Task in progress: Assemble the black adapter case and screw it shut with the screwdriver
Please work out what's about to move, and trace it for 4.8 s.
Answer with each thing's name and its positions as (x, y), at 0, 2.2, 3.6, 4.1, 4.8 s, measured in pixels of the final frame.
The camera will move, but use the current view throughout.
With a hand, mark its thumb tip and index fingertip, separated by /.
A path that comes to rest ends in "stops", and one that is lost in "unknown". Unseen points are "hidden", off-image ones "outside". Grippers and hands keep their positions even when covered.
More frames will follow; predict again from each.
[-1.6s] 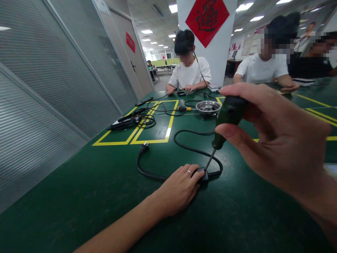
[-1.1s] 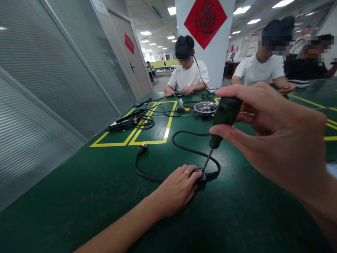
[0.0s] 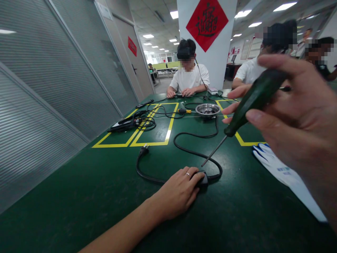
green-handled screwdriver: (234, 125) (258, 152) (183, 156) (184, 152) (256, 150)
black adapter top cover: (200, 176) (192, 179) hidden hidden (181, 172)
black adapter bottom shell: (202, 183) (194, 188) hidden hidden (183, 180)
left hand: (198, 190)/(207, 177) (192, 195)/(193, 176) unknown
right hand: (247, 121)/(260, 65) (273, 123)/(279, 103) (185, 151)/(172, 110) (190, 151)/(179, 100) (239, 127)/(245, 102)

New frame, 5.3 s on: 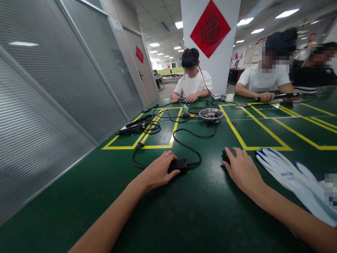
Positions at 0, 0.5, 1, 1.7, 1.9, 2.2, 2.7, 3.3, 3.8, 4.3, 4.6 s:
green-handled screwdriver: (226, 157) (245, 168) stops
black adapter top cover: (177, 164) (177, 164) (186, 164) (237, 167) (236, 168) (236, 168) (215, 155) (219, 157) stops
black adapter bottom shell: (180, 171) (179, 169) (187, 171) (181, 170) (182, 167) (181, 168) (181, 168) (179, 168) (205, 188) (204, 191) (201, 192)
circuit board with black power cord: hidden hidden hidden (180, 166) (178, 159) (178, 159) (174, 155) (172, 154) (185, 165) (204, 185) (201, 185)
left hand: (180, 171)/(179, 162) (178, 169)/(178, 162) (190, 172)/(188, 162) (185, 170)/(183, 160) (183, 161)/(179, 155) (182, 160)/(178, 154) (179, 156)/(175, 153) (177, 154)/(173, 151) (190, 169)/(185, 162) (202, 200)/(207, 174) (198, 195)/(204, 183)
right hand: (223, 161)/(222, 149) (191, 171)/(190, 162) (193, 170)/(192, 152) (241, 155)/(228, 155) (239, 157)/(226, 158) (239, 157)/(226, 158) (213, 158)/(212, 149) (186, 174)/(178, 167) (221, 196)/(214, 186) (226, 187)/(212, 178) (222, 188)/(210, 180)

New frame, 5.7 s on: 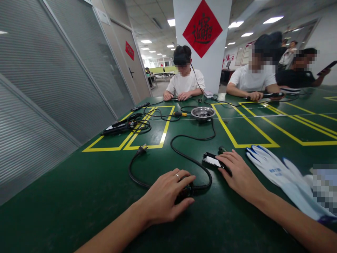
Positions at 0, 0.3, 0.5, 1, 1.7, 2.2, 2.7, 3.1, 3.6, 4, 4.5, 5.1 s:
green-handled screwdriver: (222, 150) (222, 150) (222, 150) (222, 150) (222, 150) (222, 150) (238, 161) (269, 151) (256, 162) (257, 177) (251, 179) (253, 180)
black adapter top cover: (213, 162) (214, 158) (193, 180) (186, 187) (176, 187) (180, 186) (186, 181) stops
black adapter bottom shell: (185, 194) (184, 195) (188, 196) (187, 194) (178, 195) (181, 195) (187, 189) (190, 188) stops
small black screw: hidden hidden hidden (205, 156) (205, 156) (205, 156) (205, 156) (205, 156) (204, 157) (194, 167) (191, 174) hidden
left hand: (191, 201)/(197, 180) (190, 184)/(192, 170) (197, 191)/(198, 171) (185, 200)/(192, 178) (175, 199)/(182, 185) (180, 198)/(187, 183) (191, 194)/(192, 168) (189, 192)/(193, 181) (190, 193)/(195, 181) (191, 193)/(194, 182) (191, 193)/(195, 182) (191, 194)/(196, 179)
right hand: (221, 169)/(215, 159) (222, 171)/(221, 156) (208, 201)/(206, 179) (225, 177)/(221, 166) (227, 177)/(222, 167) (228, 173)/(223, 164) (232, 159)/(235, 159) (261, 148)/(266, 146) (247, 164)/(256, 157) (256, 179)/(269, 171) (254, 183)/(264, 175) (253, 184)/(263, 176)

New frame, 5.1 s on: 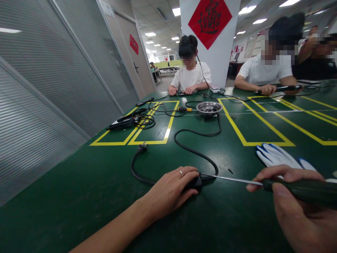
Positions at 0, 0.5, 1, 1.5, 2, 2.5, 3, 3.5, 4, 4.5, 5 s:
green-handled screwdriver: (271, 185) (295, 174) (316, 175) (269, 185) (264, 185) (289, 171) (276, 166) (244, 130) (236, 123) (234, 135) (231, 137)
black adapter top cover: (193, 181) (188, 179) (198, 177) (196, 176) (195, 176) (198, 178) (202, 175) (203, 175) stops
black adapter bottom shell: (195, 188) (190, 188) (199, 185) (197, 186) (197, 186) (200, 186) (204, 184) stops
small black screw: (230, 171) (231, 170) (216, 168) (191, 180) (190, 183) hidden hidden hidden hidden hidden hidden
left hand: (196, 193)/(201, 177) (187, 192)/(191, 174) (195, 193)/(194, 172) (192, 198)/(194, 174) (188, 189)/(192, 178) (196, 194)/(201, 174) (195, 189)/(211, 178) (194, 189)/(210, 179) (196, 191)/(211, 177) stops
right hand: (270, 189)/(284, 180) (285, 171)/(315, 162) (317, 163)/(336, 161) (272, 181)/(282, 175) (263, 188)/(272, 177) (294, 165)/(302, 148) (271, 166)/(307, 132) (231, 139)/(238, 108) (227, 133)/(255, 77) (239, 131)/(253, 73) (246, 124)/(254, 76)

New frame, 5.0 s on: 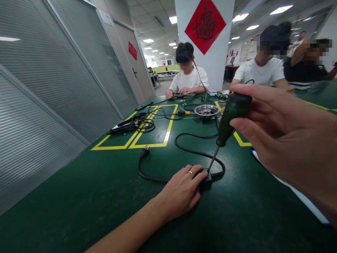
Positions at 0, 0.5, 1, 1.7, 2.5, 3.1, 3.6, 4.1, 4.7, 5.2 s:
green-handled screwdriver: (223, 137) (225, 137) (226, 134) (225, 138) (205, 148) (179, 151) (184, 151) (252, 128) (244, 169) (249, 177)
black adapter top cover: (203, 176) (203, 175) (203, 175) (197, 176) (196, 177) (196, 178) (197, 177) (196, 178) (174, 167) (184, 173)
black adapter bottom shell: (205, 184) (205, 184) (205, 183) (199, 185) (198, 185) (197, 186) (198, 186) (198, 187) (177, 174) (186, 181)
left hand: (197, 190)/(210, 176) (198, 191)/(210, 176) (198, 190)/(210, 175) (193, 190)/(196, 172) (194, 191)/(195, 174) (194, 191)/(195, 174) (195, 192)/(195, 173) (194, 192)/(195, 173) (176, 175)/(178, 164) (187, 185)/(186, 170)
right hand: (234, 125)/(237, 88) (234, 131)/(241, 91) (234, 127)/(241, 87) (235, 134)/(255, 76) (217, 145)/(215, 101) (176, 157)/(172, 108) (192, 148)/(178, 101) (261, 111)/(280, 61) (235, 165)/(235, 152) (201, 182)/(198, 162)

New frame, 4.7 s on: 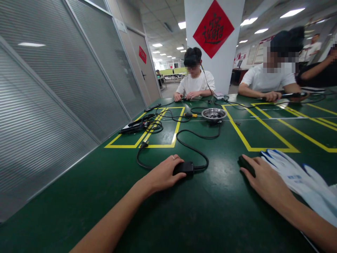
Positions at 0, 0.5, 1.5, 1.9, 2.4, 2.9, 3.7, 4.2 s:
green-handled screwdriver: (253, 173) (260, 180) (260, 180) (260, 180) (260, 180) (260, 180) (260, 180) hidden
black adapter top cover: (183, 167) (194, 173) (232, 158) (215, 157) (222, 159) stops
black adapter bottom shell: (186, 174) (196, 181) (186, 172) (184, 172) (189, 176) (207, 192) (203, 189) (204, 187)
circuit board with black power cord: hidden hidden (181, 162) (177, 157) (178, 157) (193, 176) (202, 184) (201, 182)
left hand: (186, 175)/(186, 164) (197, 185)/(196, 170) (187, 166)/(184, 157) (184, 160)/(180, 152) (184, 159)/(180, 152) (201, 183)/(198, 170) (199, 192)/(206, 178) (200, 191)/(213, 177)
right hand: (243, 169)/(243, 156) (211, 183)/(207, 163) (227, 151)/(224, 150) (211, 163)/(212, 152) (197, 182)/(190, 177) (232, 194)/(224, 179) (225, 187)/(210, 179) (230, 171)/(221, 162)

